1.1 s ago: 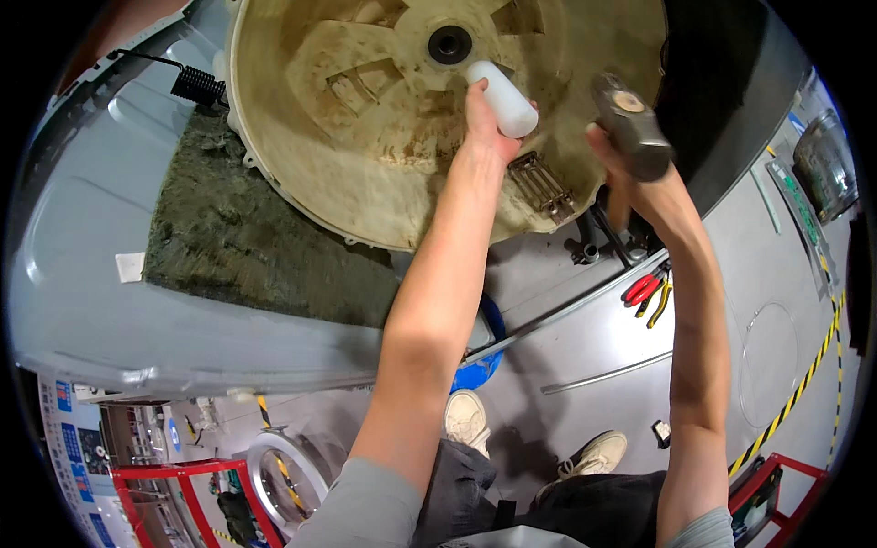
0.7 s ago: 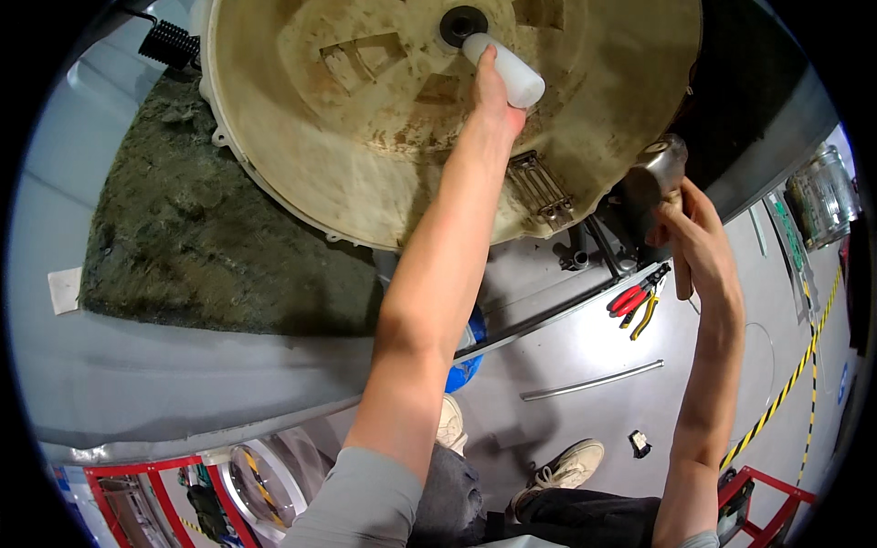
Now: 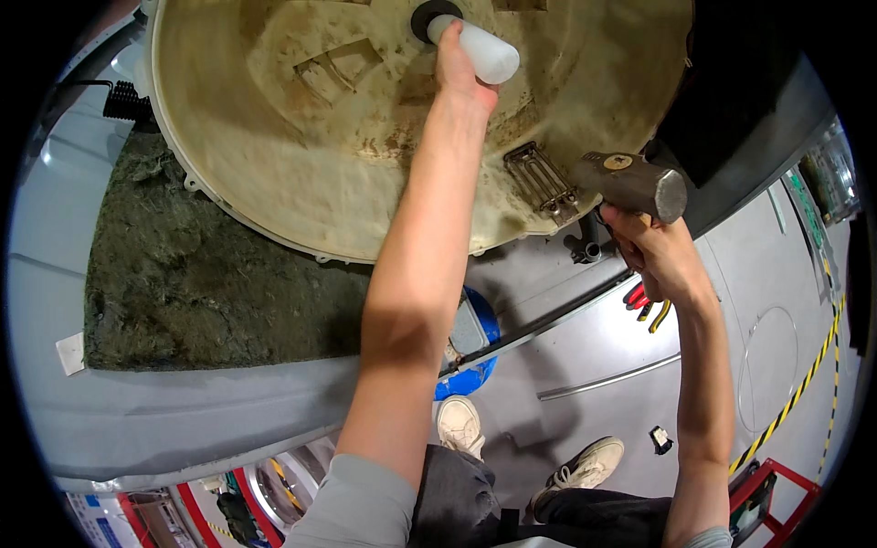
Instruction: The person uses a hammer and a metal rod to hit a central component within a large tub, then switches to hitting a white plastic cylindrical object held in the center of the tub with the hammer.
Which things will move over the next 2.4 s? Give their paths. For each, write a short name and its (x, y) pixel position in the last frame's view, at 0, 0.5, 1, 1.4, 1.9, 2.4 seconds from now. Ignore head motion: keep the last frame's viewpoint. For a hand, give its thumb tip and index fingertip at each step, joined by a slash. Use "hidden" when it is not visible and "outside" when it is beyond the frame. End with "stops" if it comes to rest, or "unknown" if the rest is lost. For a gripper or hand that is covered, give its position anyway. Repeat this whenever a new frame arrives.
white plastic cylinder: (477, 49) (440, 40) (460, 55) (486, 47) (471, 38) (473, 38)
steel hammer with wooden handle: (634, 199) (668, 160) (672, 153) (657, 182) (648, 188) (670, 180)
left hand: (448, 26)/(465, 30) (423, 20)/(461, 21) (445, 27)/(465, 32) (459, 17)/(479, 27) (425, 16)/(456, 22) (412, 24)/(454, 22)
right hand: (610, 216)/(608, 208) (639, 184)/(630, 192) (652, 172)/(654, 196) (635, 188)/(643, 202) (623, 195)/(630, 206) (628, 178)/(631, 200)

